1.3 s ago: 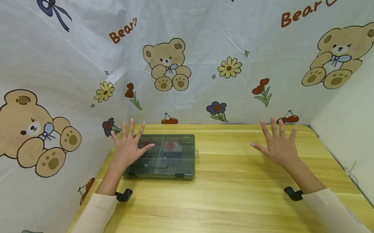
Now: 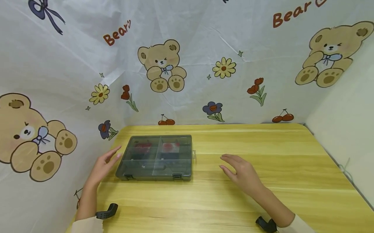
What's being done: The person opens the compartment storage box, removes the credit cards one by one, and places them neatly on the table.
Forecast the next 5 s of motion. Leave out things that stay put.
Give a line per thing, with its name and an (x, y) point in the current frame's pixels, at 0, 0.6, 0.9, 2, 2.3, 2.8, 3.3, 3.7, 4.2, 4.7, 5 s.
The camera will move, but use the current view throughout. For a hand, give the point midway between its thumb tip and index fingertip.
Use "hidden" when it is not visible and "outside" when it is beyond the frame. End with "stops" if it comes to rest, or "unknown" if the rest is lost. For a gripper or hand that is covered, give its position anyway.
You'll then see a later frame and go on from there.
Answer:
right hand: (224, 164) (210, 168) (202, 170) (181, 175) (180, 179) (181, 180) (188, 181) (183, 181) (177, 180) (159, 180) (148, 182)

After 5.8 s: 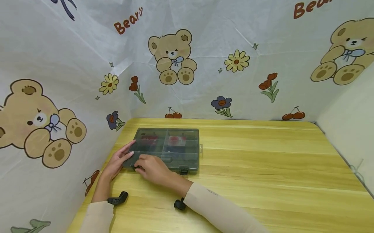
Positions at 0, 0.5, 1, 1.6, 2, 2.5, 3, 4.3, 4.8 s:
right hand: (136, 170) (136, 169) (136, 169) (136, 169) (137, 169) (138, 171) (138, 173) (166, 156) (186, 150)

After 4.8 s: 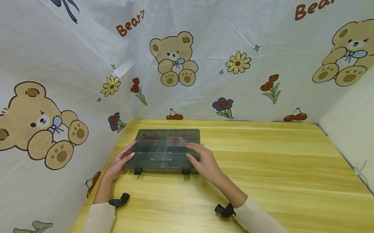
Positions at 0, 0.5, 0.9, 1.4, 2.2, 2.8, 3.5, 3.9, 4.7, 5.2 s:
right hand: (188, 151) (198, 151) (200, 152) (200, 154) (201, 155) (202, 157) (201, 153) (201, 148) (201, 141) (202, 133)

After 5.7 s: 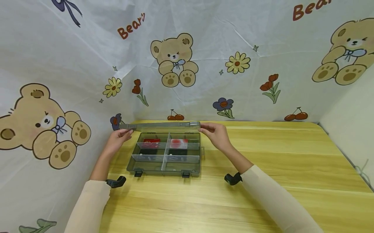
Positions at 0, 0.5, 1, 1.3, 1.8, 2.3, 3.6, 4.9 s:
translucent gray compartment storage box: (166, 153) (167, 154) (166, 153) (166, 154) (168, 156) (171, 159) (172, 166) (172, 167)
left hand: (134, 131) (135, 126) (138, 125) (138, 126) (139, 127) (141, 130) (144, 134) (147, 137)
right hand: (202, 128) (202, 123) (202, 126) (202, 126) (203, 126) (206, 127) (209, 133) (210, 136)

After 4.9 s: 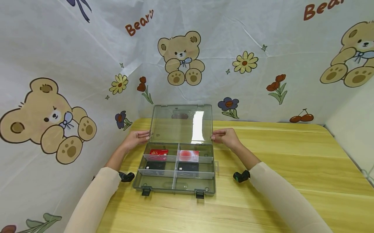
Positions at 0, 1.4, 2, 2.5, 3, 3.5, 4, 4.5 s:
left hand: (151, 135) (152, 138) (147, 143) (144, 151) (144, 154) stops
right hand: (215, 136) (216, 140) (220, 140) (223, 139) (220, 141) (217, 142) (214, 142) (213, 140)

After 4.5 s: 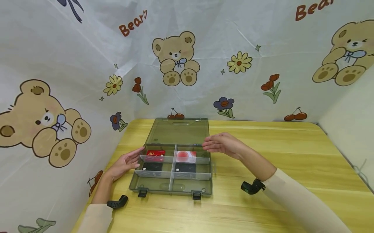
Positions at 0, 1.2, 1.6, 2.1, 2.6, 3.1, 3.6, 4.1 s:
right hand: (209, 140) (203, 144) (201, 146) (199, 146) (198, 149) (197, 149) (195, 149) (192, 150)

